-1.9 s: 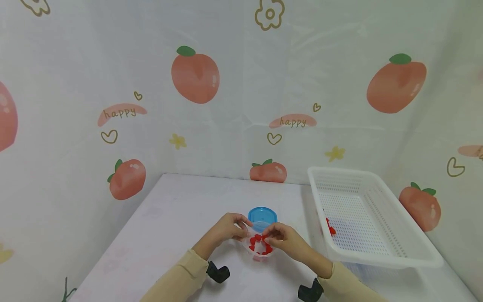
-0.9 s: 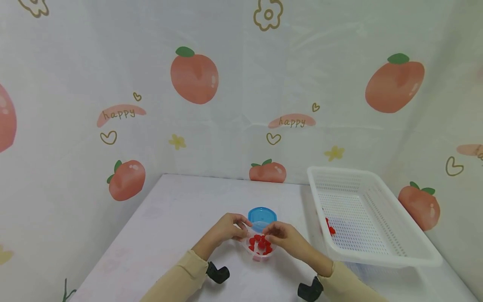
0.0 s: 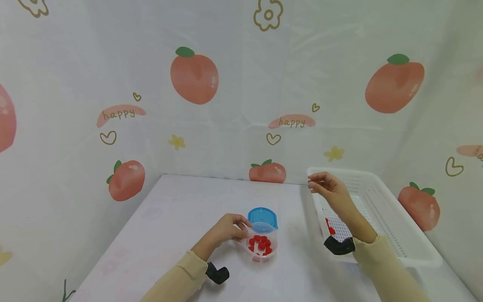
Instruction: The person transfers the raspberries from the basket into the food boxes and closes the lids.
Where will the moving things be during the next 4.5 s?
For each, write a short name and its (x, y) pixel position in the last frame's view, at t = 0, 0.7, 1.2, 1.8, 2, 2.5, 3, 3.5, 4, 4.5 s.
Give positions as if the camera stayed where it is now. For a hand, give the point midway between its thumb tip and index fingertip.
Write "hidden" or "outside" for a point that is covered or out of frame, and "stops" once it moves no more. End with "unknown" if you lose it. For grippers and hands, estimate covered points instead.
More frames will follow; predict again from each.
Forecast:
red raspberry: hidden hidden hidden hidden hidden (328, 223) (328, 224) (328, 223) (328, 221) (326, 213)
right hand: (308, 184) (330, 190) (327, 209) (330, 227) (331, 229) (331, 231) (329, 230) (329, 229) (329, 228) (327, 219)

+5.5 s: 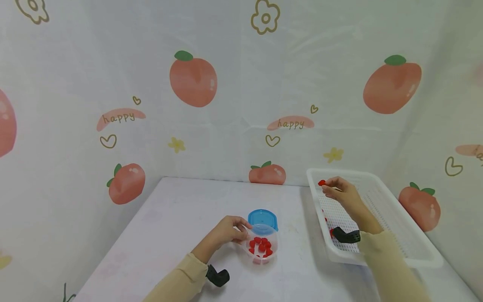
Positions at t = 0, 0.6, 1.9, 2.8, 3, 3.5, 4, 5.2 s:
red raspberry: (321, 183) (301, 185) (262, 230) (258, 241) (258, 241) (257, 241) hidden hidden
right hand: (323, 188) (303, 190) (262, 235) (260, 241) (260, 241) (261, 240) (277, 215) (326, 199)

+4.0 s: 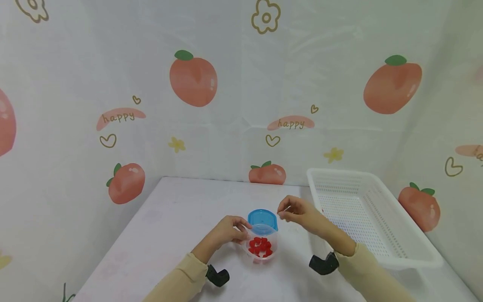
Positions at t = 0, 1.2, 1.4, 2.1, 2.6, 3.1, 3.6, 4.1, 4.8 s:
red raspberry: (333, 233) (333, 233) (333, 233) (333, 233) (333, 232) (332, 232) (331, 224) (328, 203) (322, 183)
right hand: (278, 215) (326, 199) (329, 208) (333, 231) (331, 236) (335, 237) (333, 229) (327, 208) (322, 185)

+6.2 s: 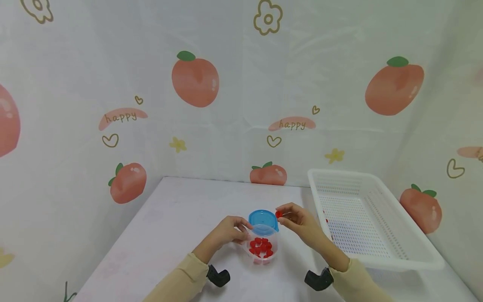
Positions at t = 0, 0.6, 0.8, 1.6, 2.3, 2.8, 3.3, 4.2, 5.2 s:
red raspberry: (278, 214) (269, 234) (269, 235) (265, 244) hidden hidden hidden hidden hidden
right hand: (276, 217) (266, 237) (266, 239) (265, 241) (287, 210) (321, 178) (326, 183) (322, 206) (323, 219)

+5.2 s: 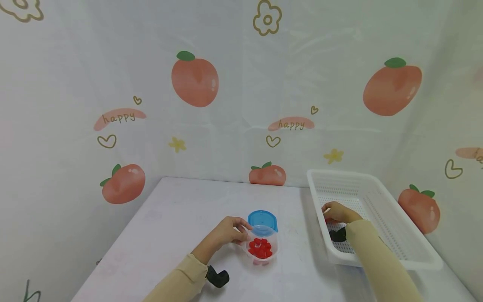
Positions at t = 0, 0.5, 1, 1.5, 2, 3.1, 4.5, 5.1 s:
red raspberry: (325, 215) (325, 212) (322, 201) (324, 189) (322, 179) (288, 196) (271, 236) (269, 244)
right hand: (322, 220) (322, 217) (323, 203) (324, 190) (323, 180) (289, 198) (270, 237) (269, 239)

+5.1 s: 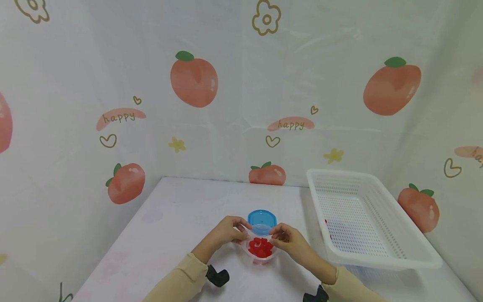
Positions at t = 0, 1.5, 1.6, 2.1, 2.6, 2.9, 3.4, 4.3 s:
right hand: (268, 240) (311, 188) (317, 185) (323, 185) (322, 201) (321, 210) (322, 221) (323, 221)

